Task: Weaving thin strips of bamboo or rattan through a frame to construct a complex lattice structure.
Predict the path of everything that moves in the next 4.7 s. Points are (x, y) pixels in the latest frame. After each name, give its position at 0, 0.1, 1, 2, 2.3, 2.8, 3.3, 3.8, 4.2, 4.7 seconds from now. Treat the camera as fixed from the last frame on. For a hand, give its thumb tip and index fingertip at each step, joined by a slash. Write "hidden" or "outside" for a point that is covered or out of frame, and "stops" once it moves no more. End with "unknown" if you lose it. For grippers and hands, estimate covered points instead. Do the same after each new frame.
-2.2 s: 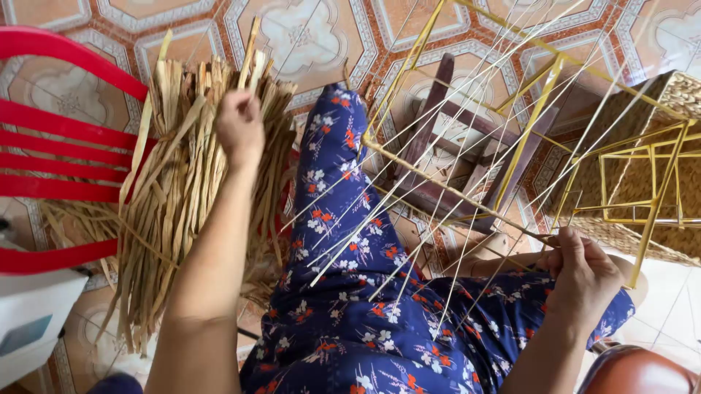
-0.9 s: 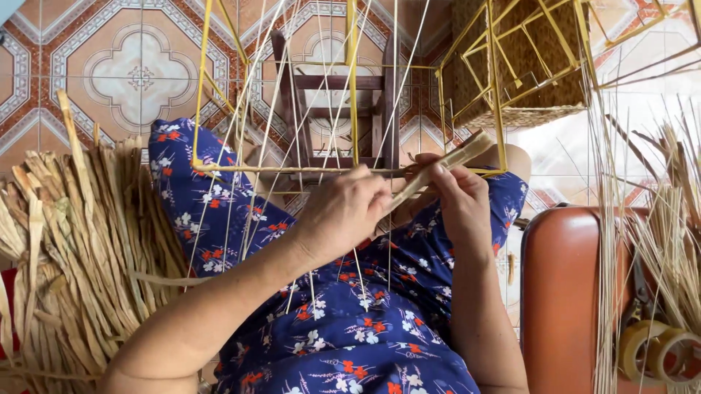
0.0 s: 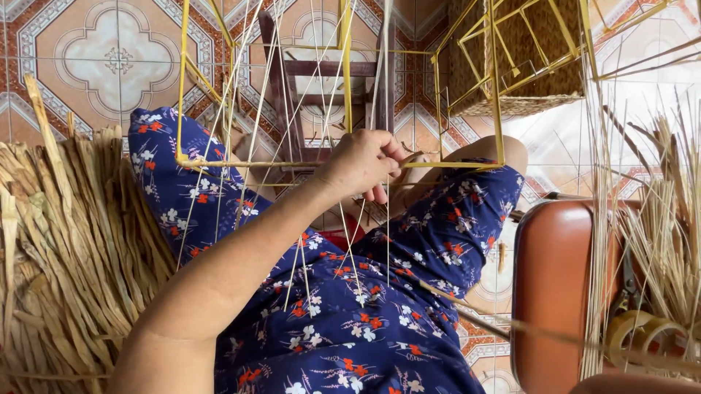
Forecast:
flat dried fibre strip: (536, 293) (551, 309) (446, 176) (520, 219) (516, 225) (494, 277) (502, 134) (499, 131) (498, 106) (412, 268)
left hand: (395, 165)/(400, 162) (392, 165)/(400, 165) (382, 167)/(398, 163) (396, 161)/(398, 163) (399, 158)/(397, 168) (391, 155)/(393, 174) (397, 157)/(391, 173) (400, 155)/(389, 175) (393, 156)/(387, 152) (390, 157)/(395, 159)

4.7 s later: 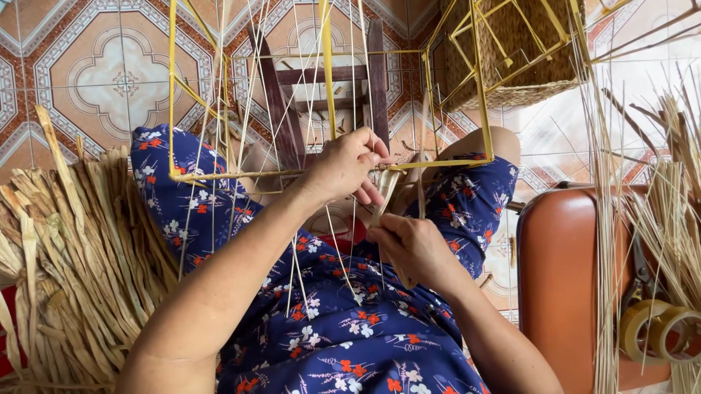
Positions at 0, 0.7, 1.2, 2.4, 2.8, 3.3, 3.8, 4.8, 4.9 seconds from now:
flat dried fibre strip: (405, 263) (439, 44) (383, 65) (371, 53) (365, 57) (362, 52) (369, 70) stops
thin bamboo stick: hidden hidden hidden (600, 257) (629, 280) hidden hidden (410, 131) (404, 103)
left hand: (377, 154)/(383, 155) (394, 154)/(385, 167) (387, 149)/(384, 153) (390, 157)/(386, 160) (383, 154)/(382, 155) (380, 152)/(379, 151) (384, 151)/(379, 150) (383, 148)/(382, 133) (383, 147)/(382, 134)
right hand: (371, 234)/(374, 239) (605, 67)/(535, 97) (396, 162)/(397, 157) (596, 270)/(607, 273) (633, 287)/(637, 283) unknown

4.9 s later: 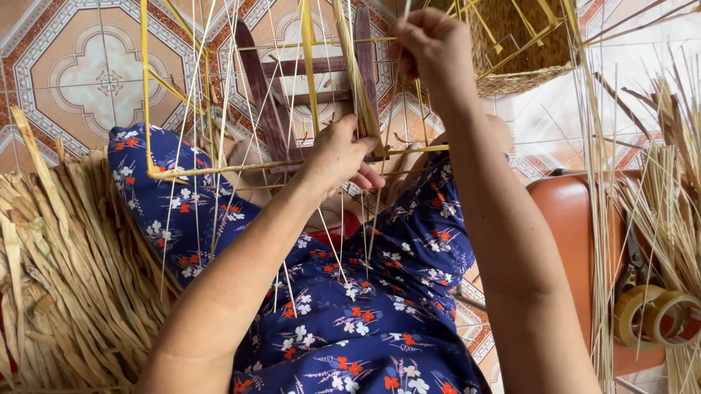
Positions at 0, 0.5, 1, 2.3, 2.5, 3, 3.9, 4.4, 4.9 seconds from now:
flat dried fibre strip: (352, 60) (351, 54) (358, 56) (341, 59) (349, 60) (501, 87) (416, 188) (548, 51) (416, 51)
thin bamboo stick: (393, 93) (384, 87) (384, 95) (372, 88) (371, 88) (376, 87) (364, 85) (379, 90) (375, 95)
left hand: (373, 139)/(372, 126) (370, 142)/(368, 130) (373, 135)/(360, 129) (376, 136)/(379, 146) (376, 138)/(378, 146) (396, 148)/(380, 149) (375, 137)/(373, 141) (399, 162)/(393, 144) (388, 145)/(385, 157)
right hand: (404, 20)/(398, 28) (414, 63)/(404, 66) (383, 145)/(375, 121) (382, 146)/(380, 140) (406, 165)/(405, 167) (515, 99)/(471, 99) (421, 186)/(416, 203) (575, 62)/(524, 59) (598, 232)/(608, 229)

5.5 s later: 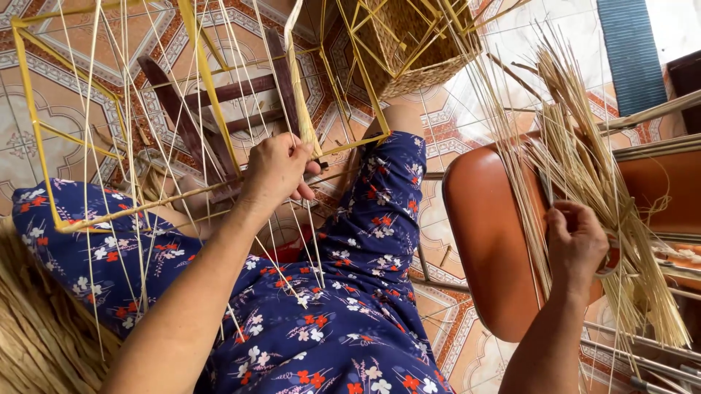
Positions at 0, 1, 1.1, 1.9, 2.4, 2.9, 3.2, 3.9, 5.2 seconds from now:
yellow rectangular wire frame with thin spokes: (206, 82) (207, 79) (208, 80) (204, 86) (198, 79) (195, 84) (194, 88) (168, 88) (168, 88)
flat dried fibre strip: (291, 55) (293, 56) (293, 54) (288, 54) (286, 47) (285, 23) (284, 26) (279, 33) (279, 33)
thin bamboo stick: (280, 98) (281, 99) (283, 97) (279, 98) (275, 92) (269, 81) (266, 85) (233, 82) (233, 82)
thin splintered bamboo stick: hidden (542, 186) (575, 198) (574, 182) (573, 168) (447, 174) (388, 186) (360, 180) hidden
left hand: (310, 145)/(309, 158) (310, 145)/(309, 157) (309, 145)/(308, 156) (307, 145)/(306, 158) (308, 144)/(306, 155) (306, 145)/(305, 156) (308, 147)/(308, 157) (352, 157)/(351, 145) (90, 94)/(116, 85)
right hand: (554, 209)/(555, 207) (547, 189)/(553, 186) (576, 189)/(580, 185) unknown

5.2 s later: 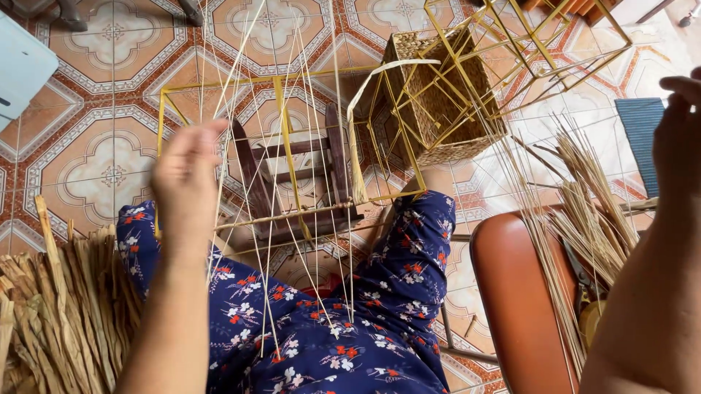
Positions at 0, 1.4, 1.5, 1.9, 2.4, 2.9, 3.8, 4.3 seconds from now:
yellow rectangular wire frame with thin spokes: (287, 148) (287, 148) (287, 148) (287, 148) (287, 148) (287, 148) (291, 134) (296, 134)
thin bamboo stick: (343, 153) (343, 153) (343, 153) (343, 153) (343, 153) (343, 153) (325, 147) (329, 145)
thin splintered bamboo stick: hidden (408, 140) (409, 140) (410, 143) (423, 141) (409, 138) (387, 135) (377, 151)
left hand: (222, 136)/(238, 131) (400, 155)/(409, 165) (399, 158)/(407, 168) (395, 164)/(409, 173) (404, 167)/(419, 171) (370, 163)/(370, 150) (363, 185)/(365, 183) (363, 186)/(363, 182)
right hand: (673, 110)/(662, 104) (423, 121)/(410, 118) (422, 121)/(410, 117) (428, 114)/(415, 112) (445, 101)/(433, 99) (542, 88)/(530, 79) (386, 142)/(376, 142) (380, 146)/(371, 142)

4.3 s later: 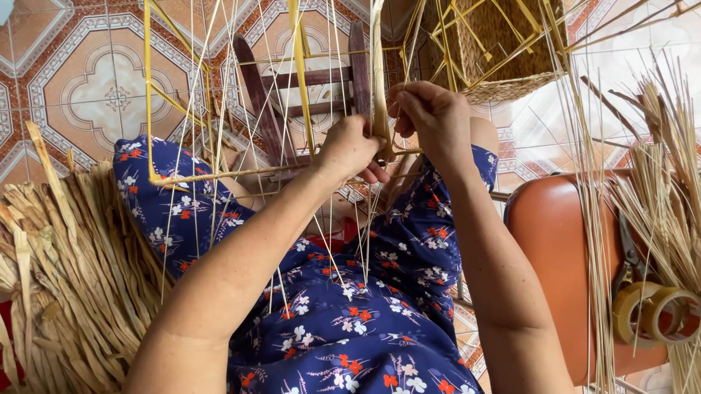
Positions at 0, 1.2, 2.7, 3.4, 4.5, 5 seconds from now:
flat dried fibre strip: (377, 49) (413, 176) (512, 135) (421, 53) (413, 50) (415, 53)
thin bamboo stick: (343, 88) (362, 81) (381, 89) (365, 84) stops
thin splintered bamboo stick: (399, 98) (382, 87) (414, 96) (386, 83) stops
thin bamboo stick: hidden hidden hidden (588, 220) outside hidden
left hand: (379, 141)/(380, 135) (384, 135)/(387, 149) (401, 160)/(399, 127) (397, 142)/(394, 151) stops
right hand: (403, 92)/(393, 87) (424, 171)/(422, 186) (532, 133)/(494, 133) (590, 224)/(596, 221) outside unknown

